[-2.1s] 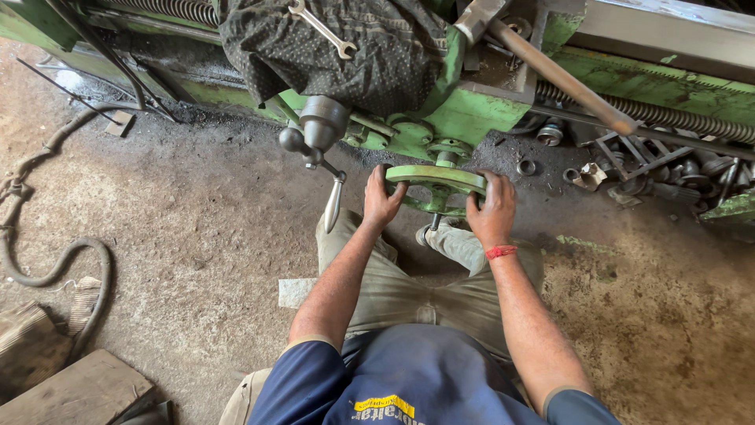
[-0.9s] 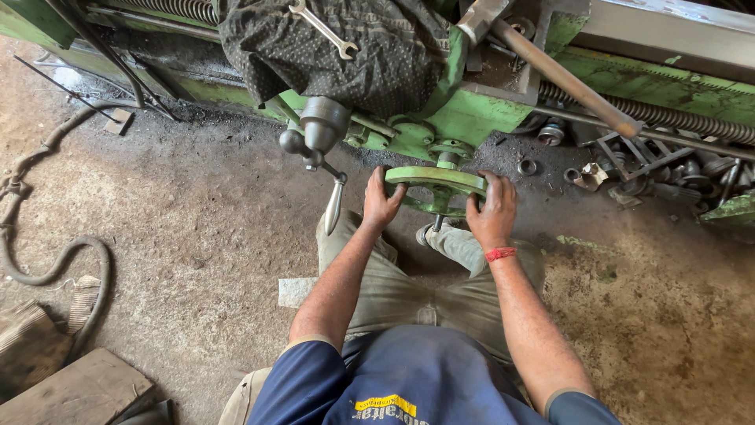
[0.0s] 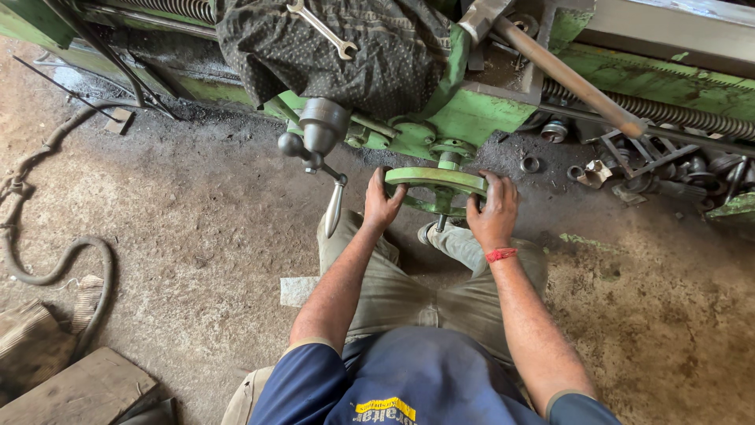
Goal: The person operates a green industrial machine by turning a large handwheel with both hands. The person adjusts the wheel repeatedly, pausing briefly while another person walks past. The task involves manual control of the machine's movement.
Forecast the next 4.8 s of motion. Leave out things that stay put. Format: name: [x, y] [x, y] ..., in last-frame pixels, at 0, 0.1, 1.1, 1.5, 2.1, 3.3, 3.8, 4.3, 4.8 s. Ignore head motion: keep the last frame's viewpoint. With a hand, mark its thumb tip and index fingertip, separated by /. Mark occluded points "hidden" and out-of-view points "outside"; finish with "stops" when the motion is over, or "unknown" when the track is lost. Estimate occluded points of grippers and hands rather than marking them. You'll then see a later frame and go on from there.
large green handwheel: [435, 190] [435, 190] [434, 190] [434, 190] [434, 191] [431, 191] [447, 188] [455, 183] [447, 184]
left hand: [404, 184]/[389, 169] [404, 184]/[390, 170] [399, 186]/[385, 173] [399, 187]/[375, 169] [400, 185]/[390, 173] [400, 188]/[388, 173] [412, 184]/[387, 165] [419, 180]/[406, 165] [416, 183]/[399, 167]
right hand: [474, 195]/[484, 173] [473, 195]/[483, 172] [469, 196]/[476, 177] [469, 195]/[476, 174] [469, 195]/[477, 173] [466, 196]/[475, 173] [475, 190]/[489, 173] [488, 184]/[496, 171] [463, 181]/[476, 160]

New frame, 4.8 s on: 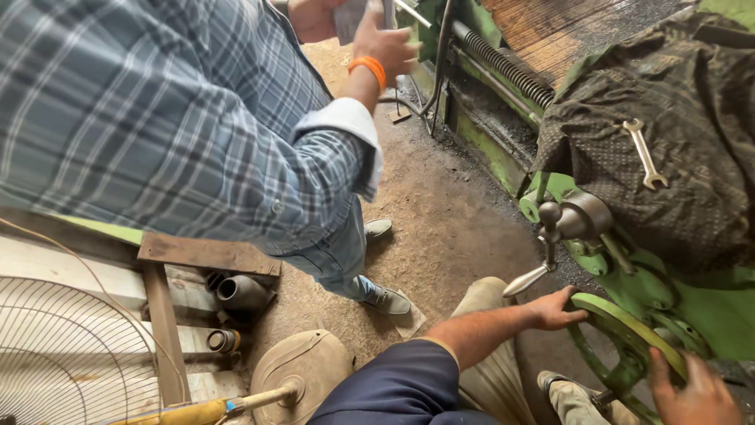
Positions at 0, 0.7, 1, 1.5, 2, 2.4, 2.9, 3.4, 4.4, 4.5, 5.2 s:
large green handwheel: [625, 347] [652, 352] [666, 353] [679, 361] [634, 331] [636, 353] [625, 344] stops
left hand: [591, 318]/[583, 293] [636, 335]/[640, 308] [634, 329]/[636, 304] [641, 329]/[652, 306] [598, 291]/[595, 279] [607, 308]/[598, 300] [602, 307]/[592, 298] [602, 305]/[592, 298] [595, 307]/[585, 297] stops
right hand: [653, 359]/[684, 355] [672, 358]/[702, 361] [701, 389]/[719, 387] [716, 405]/[744, 413] [673, 359]/[697, 362] [673, 381]/[697, 390] [642, 351]/[672, 359] [636, 340]/[666, 347] [628, 338]/[657, 345] stops

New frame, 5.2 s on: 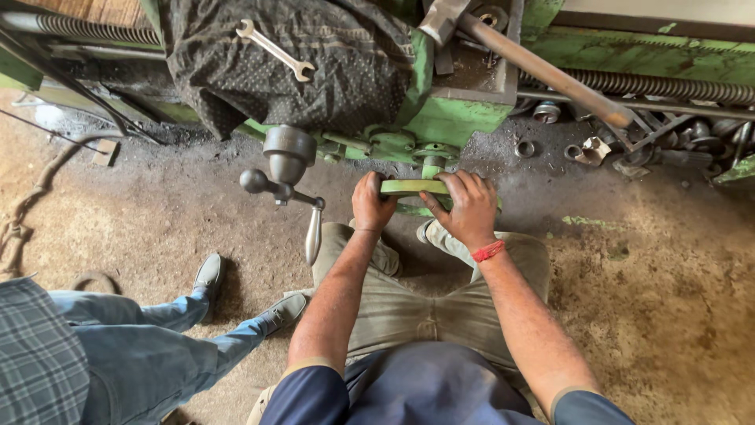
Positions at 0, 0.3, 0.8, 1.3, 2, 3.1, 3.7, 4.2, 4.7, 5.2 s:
left hand: [395, 187]/[383, 182] [395, 188]/[382, 185] [395, 185]/[382, 186] [396, 185]/[381, 186] [394, 184]/[381, 186] [392, 188]/[380, 185] [392, 185]/[380, 186] [411, 195]/[413, 175] [416, 191]/[411, 175] [413, 182]/[404, 179]
right hand: [421, 195]/[440, 180] [421, 196]/[439, 181] [420, 196]/[438, 180] [419, 195]/[437, 180] [417, 197]/[436, 180] [415, 196]/[434, 179] [413, 197]/[432, 180] [413, 198]/[430, 173] [417, 195]/[434, 174] [449, 199]/[465, 189]

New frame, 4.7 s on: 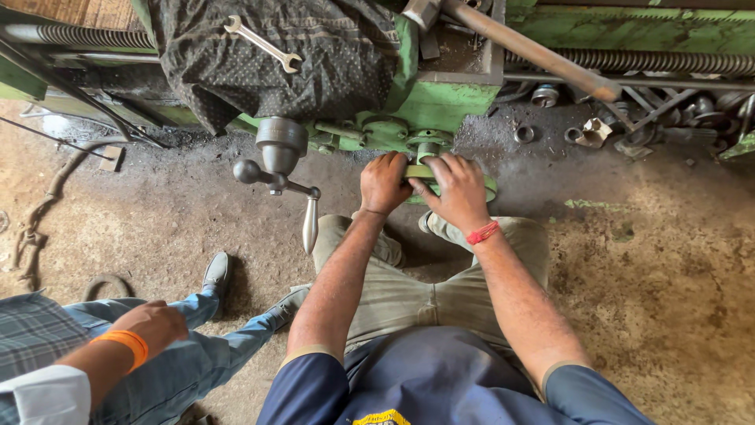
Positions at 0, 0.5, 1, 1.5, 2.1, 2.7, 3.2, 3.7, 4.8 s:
right hand: [410, 182]/[426, 159] [441, 184]/[459, 173] [434, 186]/[461, 178] [428, 189]/[452, 173] stops

